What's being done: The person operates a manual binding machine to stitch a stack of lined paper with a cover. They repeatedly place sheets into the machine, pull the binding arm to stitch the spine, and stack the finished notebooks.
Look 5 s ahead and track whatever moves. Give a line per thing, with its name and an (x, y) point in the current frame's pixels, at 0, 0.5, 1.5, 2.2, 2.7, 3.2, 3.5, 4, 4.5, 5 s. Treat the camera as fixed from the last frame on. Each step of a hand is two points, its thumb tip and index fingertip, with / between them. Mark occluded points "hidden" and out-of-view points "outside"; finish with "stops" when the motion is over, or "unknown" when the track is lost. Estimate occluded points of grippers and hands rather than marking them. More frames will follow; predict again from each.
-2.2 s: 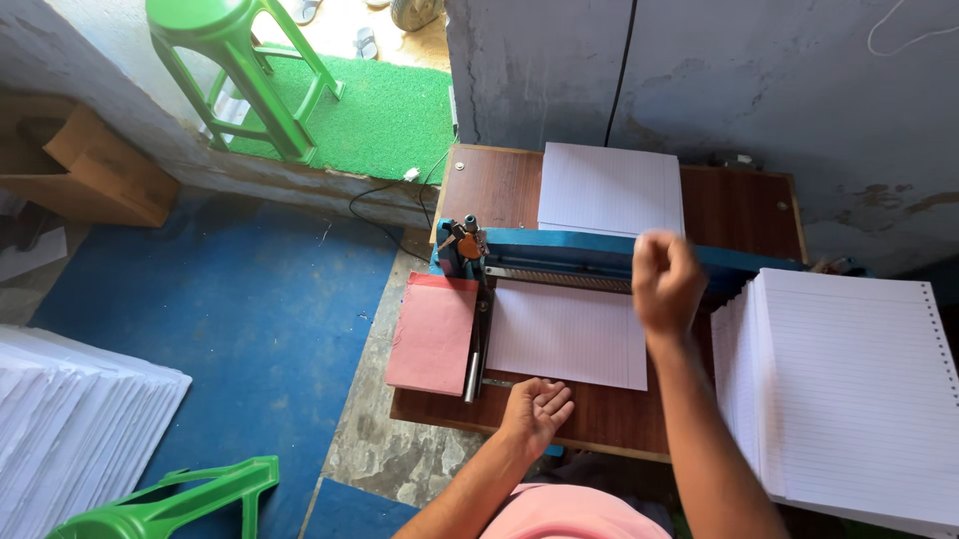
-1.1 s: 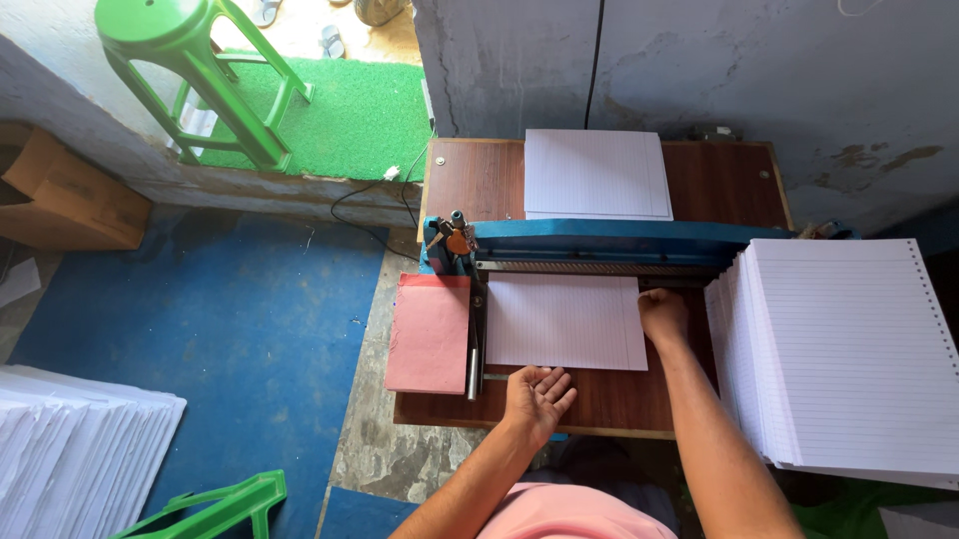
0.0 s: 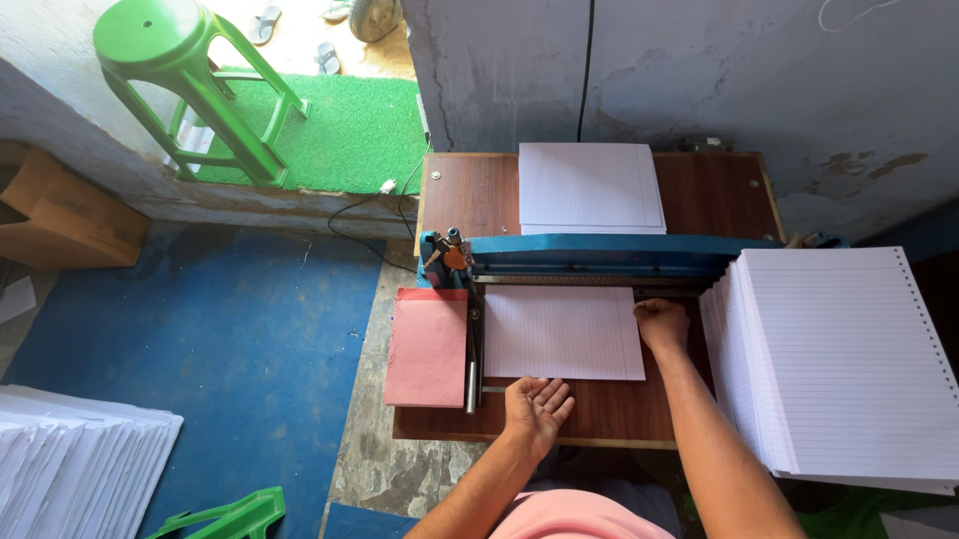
bundle of lined paper sheets: (562, 332) (564, 332) (565, 335) (579, 355) (601, 331) (594, 286) (664, 317) (846, 366) (863, 374) (870, 374)
left hand: (540, 383)/(550, 380) (541, 382)/(549, 379) (548, 389)/(556, 386) (599, 413)/(608, 376) (587, 367)/(611, 339) (552, 286)/(559, 283) (620, 289)/(618, 286) (795, 302)/(789, 304) (826, 308)/(809, 303) (857, 313)/(813, 303)
right hand: (631, 301)/(630, 302) (633, 301)/(633, 303) (628, 344)/(628, 346) (656, 385)/(656, 385) (699, 342)/(669, 339) (682, 340)/(668, 327) (767, 372)/(757, 375) outside/(957, 411) outside outside

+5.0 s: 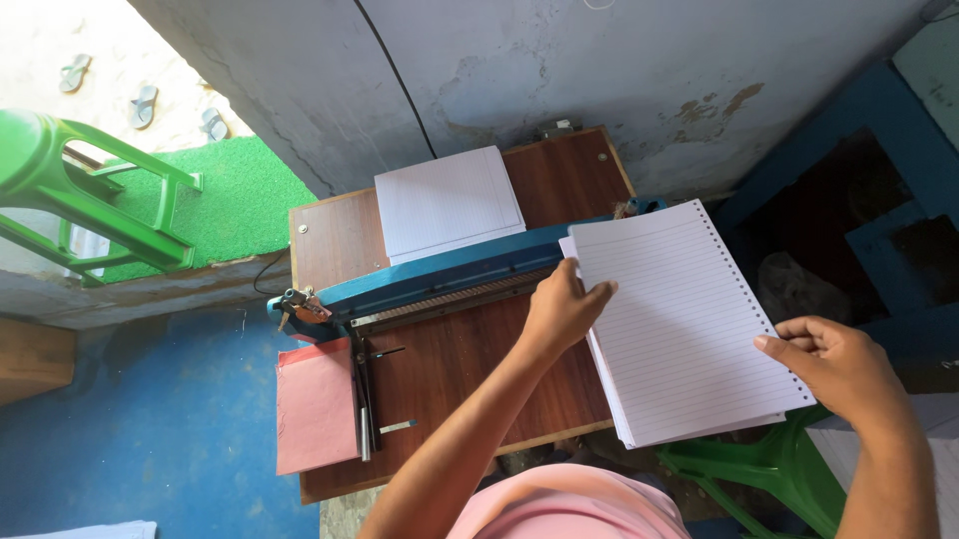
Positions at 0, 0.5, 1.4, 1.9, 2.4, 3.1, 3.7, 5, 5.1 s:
left hand: (609, 285)/(588, 279) (634, 319)/(614, 308) (371, 174)/(372, 175) (352, 197)/(342, 205) (369, 209)/(363, 222) (368, 211)/(362, 222) stops
right hand: (757, 344)/(781, 346) (765, 314)/(755, 321) (504, 152)/(517, 136) (430, 164)/(465, 170) (446, 181)/(470, 187) (456, 175)/(474, 177) (452, 178)/(474, 177) (442, 177)/(456, 175) (440, 176)/(455, 173)

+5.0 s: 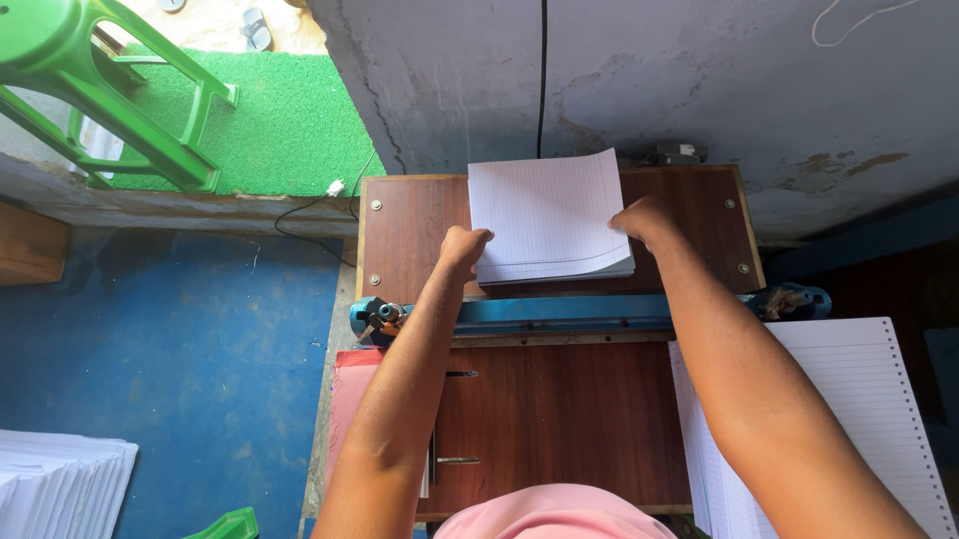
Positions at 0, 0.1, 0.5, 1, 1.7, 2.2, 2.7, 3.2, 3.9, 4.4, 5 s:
bundle of lined paper with printed cover: (548, 217) (547, 216) (547, 217) (548, 216) (549, 210) (553, 201) (564, 215) (562, 214) (572, 206) (570, 210) (586, 439)
left hand: (493, 233)/(474, 239) (492, 233)/(475, 239) (492, 234)/(475, 239) (490, 233)/(474, 240) (478, 226)/(476, 238) (474, 250)/(465, 255) (489, 257)/(463, 250) (489, 257)/(462, 253) (476, 229)/(472, 237) (474, 234)/(468, 215) (428, 500)/(462, 443)
right hand: (600, 222)/(612, 219) (599, 220)/(612, 217) (604, 220)/(616, 215) (602, 220)/(614, 213) (607, 210)/(604, 206) (616, 212)/(610, 212) (620, 223)/(622, 222) (617, 212)/(625, 212) (628, 201)/(624, 193) (661, 229)/(650, 215) (734, 425)/(715, 414)

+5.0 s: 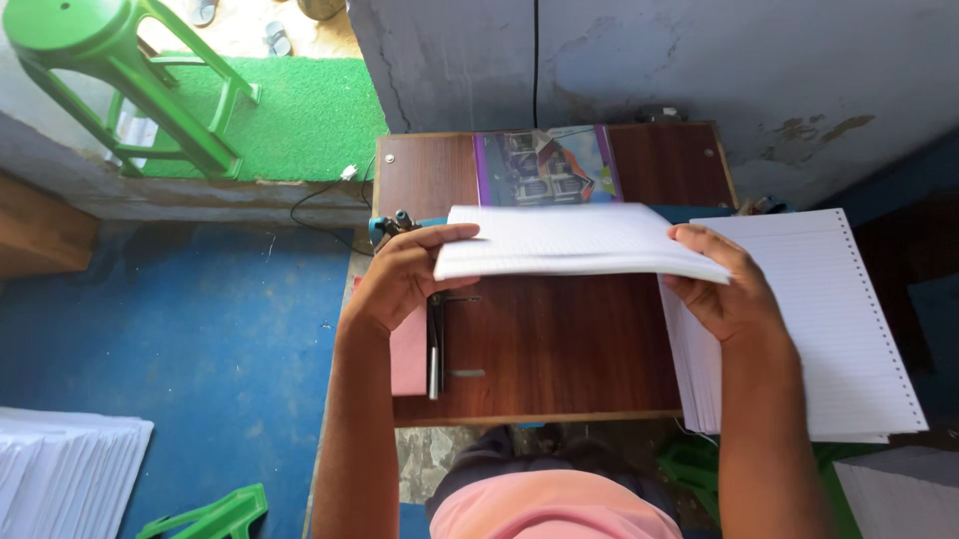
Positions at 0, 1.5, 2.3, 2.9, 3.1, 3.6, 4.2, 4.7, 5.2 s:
bundle of lined paper with printed cover: (569, 244) (561, 300) (555, 310) (558, 308) (557, 308) (558, 301) stops
left hand: (442, 260)/(468, 229) (481, 304)/(470, 278) (476, 308)/(462, 278) (466, 285)/(475, 285) (463, 282)/(473, 281) (464, 306)/(472, 292) (474, 300)/(479, 294) (468, 298)/(472, 289) (470, 292)/(465, 272)
right hand: (689, 230)/(676, 231) (629, 310)/(629, 286) (630, 310)/(638, 274) (637, 302)/(630, 278) (648, 286)/(631, 274) (649, 284)/(631, 267) (635, 289)/(628, 282) (644, 291)/(636, 279) (636, 287)/(628, 286)

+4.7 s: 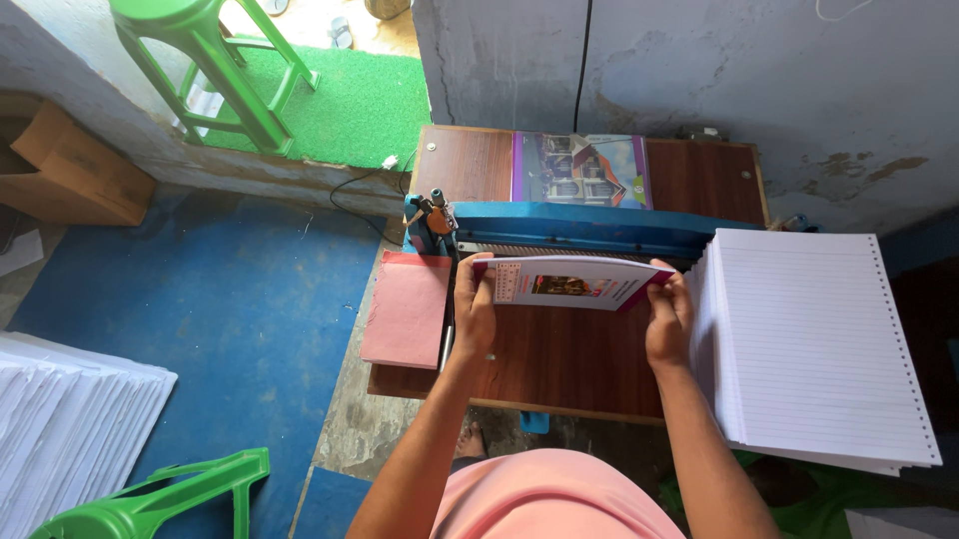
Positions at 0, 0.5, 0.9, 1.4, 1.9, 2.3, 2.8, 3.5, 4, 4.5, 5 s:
bundle of lined paper with printed cover: (569, 281) (570, 280) (570, 277) (569, 276) (569, 277) (570, 277) (568, 279) (565, 303) (556, 329) (558, 314) (560, 317)
left hand: (487, 272)/(491, 264) (489, 266)/(487, 247) (485, 269)/(487, 250) (475, 255)/(493, 256) (475, 269)/(488, 254) (485, 266)/(494, 263) (481, 263)/(486, 259) (466, 300)/(484, 297) (480, 354)/(491, 335) (485, 335)/(495, 314) (483, 331)/(494, 313)
right hand: (656, 288)/(650, 275) (648, 284)/(641, 281) (650, 283)/(643, 266) (650, 281)/(640, 272) (651, 277)/(643, 267) (652, 278)/(648, 276) (658, 281)/(657, 278) (673, 327)/(650, 321) (640, 373)/(641, 355) (635, 351)/(636, 339) (636, 362)/(636, 346)

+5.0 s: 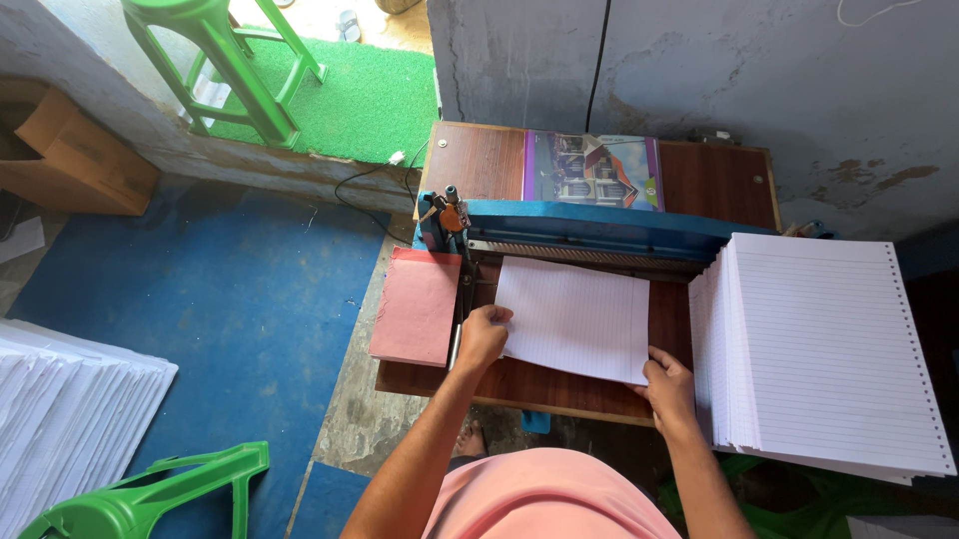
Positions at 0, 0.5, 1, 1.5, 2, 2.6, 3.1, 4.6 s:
bundle of lined paper with printed cover: (572, 319) (569, 316) (560, 307) (549, 302) (551, 302) (556, 304) (556, 307) (546, 305)
left hand: (495, 331)/(506, 313) (493, 328)/(504, 309) (523, 333)/(516, 314) (540, 345)/(535, 347) (529, 329)/(519, 335) (518, 333)/(516, 335) (514, 336)/(517, 333) (510, 339)/(507, 343)
right hand: (648, 366)/(647, 349) (645, 361)/(644, 345) (637, 344)/(635, 325) (627, 335)/(625, 318) (613, 326)/(621, 311) (599, 359)/(626, 313) (600, 358)/(627, 312) (588, 357)/(621, 310)

